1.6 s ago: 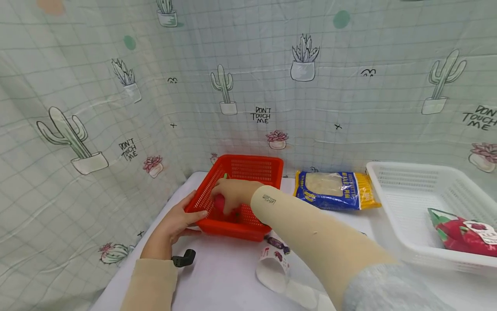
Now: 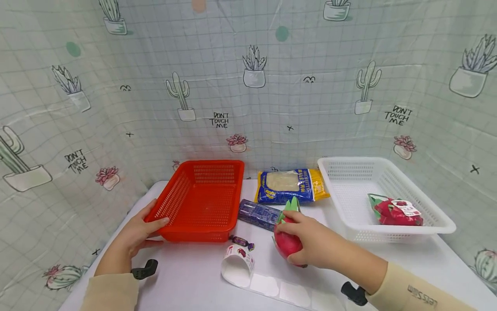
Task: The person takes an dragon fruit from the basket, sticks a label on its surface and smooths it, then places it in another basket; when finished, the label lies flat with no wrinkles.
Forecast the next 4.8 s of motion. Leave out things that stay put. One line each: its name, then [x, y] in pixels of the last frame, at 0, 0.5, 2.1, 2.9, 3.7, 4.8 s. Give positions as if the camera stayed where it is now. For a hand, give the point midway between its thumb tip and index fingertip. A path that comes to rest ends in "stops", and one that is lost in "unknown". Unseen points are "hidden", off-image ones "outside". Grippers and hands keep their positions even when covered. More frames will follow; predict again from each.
pink dragon fruit with green tips: [289, 239] [287, 255] [289, 262] stops
curled white strip of labels: [252, 279] [252, 279] [252, 279] [252, 279] [248, 279] [298, 291]
left hand: [166, 207] [166, 207] [161, 194] outside outside [329, 258]
right hand: [283, 245] [283, 264] [311, 244] [393, 219] [386, 220] [333, 234]

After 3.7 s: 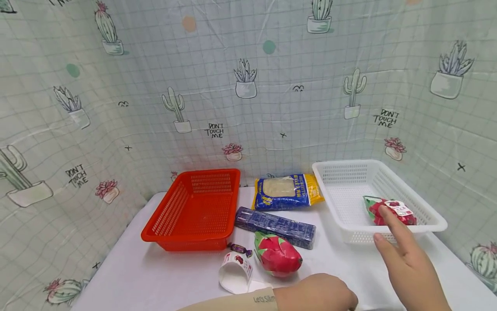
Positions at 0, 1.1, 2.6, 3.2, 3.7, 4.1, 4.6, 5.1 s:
pink dragon fruit with green tips: [279, 256] [279, 256] [279, 256] [279, 256] [279, 256] [277, 254] [277, 263] [271, 271]
curled white strip of labels: [247, 284] [295, 294] [294, 297] [299, 279] [263, 298] stops
white label with dragon fruit picture: hidden [326, 252] [318, 263] [333, 254] [330, 256] [327, 254] [311, 243] [310, 240]
left hand: outside [324, 259] [312, 247] [293, 253] [292, 247] [290, 248] [294, 262] [294, 266]
right hand: [376, 219] [327, 235] [324, 259] [347, 245] [343, 246] [333, 236] [313, 229] [314, 227]

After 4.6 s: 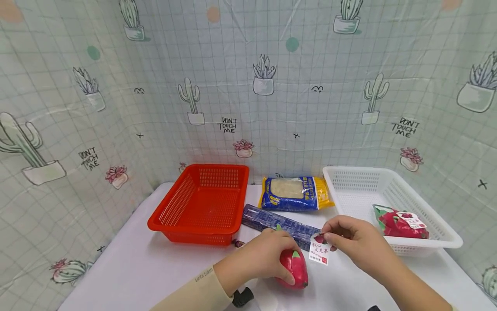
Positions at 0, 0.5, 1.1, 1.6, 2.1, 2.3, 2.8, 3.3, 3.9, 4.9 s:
pink dragon fruit with green tips: [293, 267] [287, 276] [291, 269] [285, 269] stops
white label with dragon fruit picture: [319, 248] [318, 245] [310, 263] [300, 263] [303, 253] [295, 260] [293, 260] [294, 258] [294, 264] [289, 259]
left hand: [299, 266] [300, 269] [290, 262] [285, 260] [284, 259] [284, 259] [283, 258] stops
right hand: [323, 234] [323, 232] [310, 248] [304, 248] [305, 241] [298, 248] [291, 253] [288, 253] [294, 244] [286, 254]

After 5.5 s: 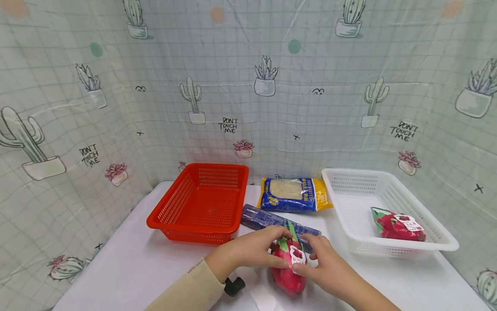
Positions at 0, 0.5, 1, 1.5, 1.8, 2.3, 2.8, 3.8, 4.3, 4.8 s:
pink dragon fruit with green tips: [289, 266] [280, 261] [319, 278] [388, 256] [399, 224] [406, 213] [384, 201] [362, 219] [356, 221] [355, 220]
white label with dragon fruit picture: [298, 257] [285, 260] hidden hidden hidden hidden hidden hidden hidden hidden
left hand: [291, 248] [275, 223] [294, 224] unknown
right hand: [295, 249] [273, 263] [311, 274] [383, 250] [403, 222] [415, 211] [383, 190] [350, 210] [348, 218] [347, 218]

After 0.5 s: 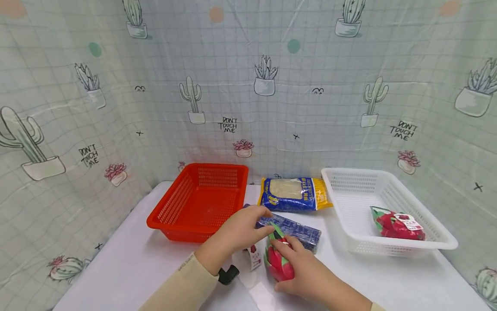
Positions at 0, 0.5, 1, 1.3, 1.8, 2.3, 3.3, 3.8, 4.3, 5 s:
pink dragon fruit with green tips: [280, 261] [319, 278] [388, 255] [399, 223] [406, 212] [384, 200] [362, 218] [356, 220] [355, 219] [354, 223]
left hand: [275, 222] [295, 224] unknown
right hand: [274, 262] [312, 273] [384, 249] [403, 221] [415, 210] [383, 189] [350, 209] [348, 217] stops

